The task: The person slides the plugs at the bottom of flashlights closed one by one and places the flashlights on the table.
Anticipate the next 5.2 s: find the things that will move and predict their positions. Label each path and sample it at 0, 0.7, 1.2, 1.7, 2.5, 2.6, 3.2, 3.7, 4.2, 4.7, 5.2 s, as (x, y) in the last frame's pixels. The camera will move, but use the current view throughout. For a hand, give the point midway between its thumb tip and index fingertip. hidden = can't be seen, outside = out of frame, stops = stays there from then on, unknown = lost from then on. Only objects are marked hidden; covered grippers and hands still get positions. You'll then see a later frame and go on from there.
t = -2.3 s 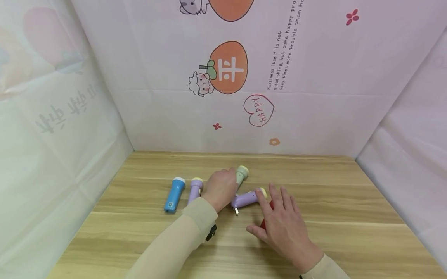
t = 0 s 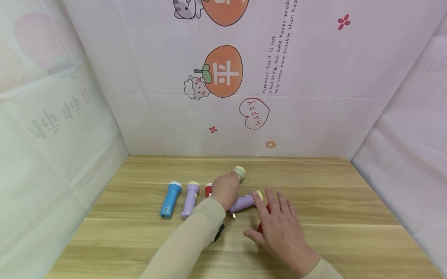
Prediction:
pale green flashlight: (237, 177) (235, 175) (234, 176) (235, 179) (240, 186) (240, 187) (240, 188) (239, 190) stops
left hand: (237, 185) (239, 181) (239, 180) (238, 177) (246, 187) (246, 188) stops

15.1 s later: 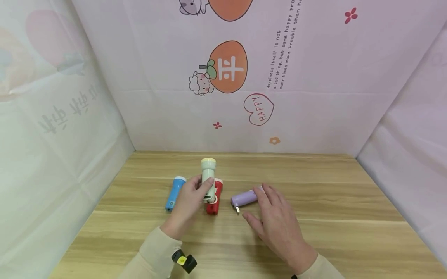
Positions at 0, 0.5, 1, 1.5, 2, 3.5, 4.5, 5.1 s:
pale green flashlight: (209, 181) (190, 178) (170, 179) (159, 186) (159, 187) (161, 182) (157, 193) (157, 193)
left hand: (216, 178) (196, 176) (174, 179) (164, 194) (164, 196) (169, 185) (231, 185) (249, 199)

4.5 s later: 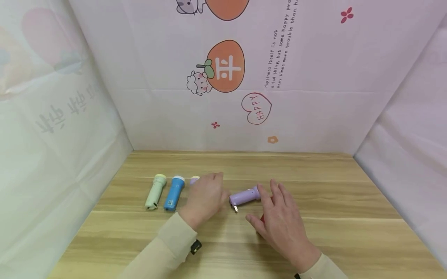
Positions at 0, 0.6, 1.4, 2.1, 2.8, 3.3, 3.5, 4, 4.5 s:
lavender flashlight: (247, 195) (247, 195) (247, 195) (251, 194) (249, 192) (242, 186) stops
left hand: (229, 184) (247, 198) (251, 200) (252, 200) (249, 198) (249, 189) (248, 189) stops
right hand: (258, 200) (259, 204) (262, 209) (263, 209) (263, 209) (262, 207) (261, 207) (261, 206) (260, 204)

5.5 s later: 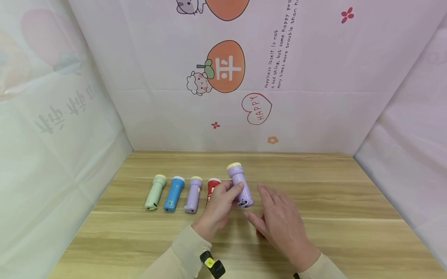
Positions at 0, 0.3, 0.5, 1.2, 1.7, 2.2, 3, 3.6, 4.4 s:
right hand: (257, 200) (255, 200) (254, 202) (250, 205) stops

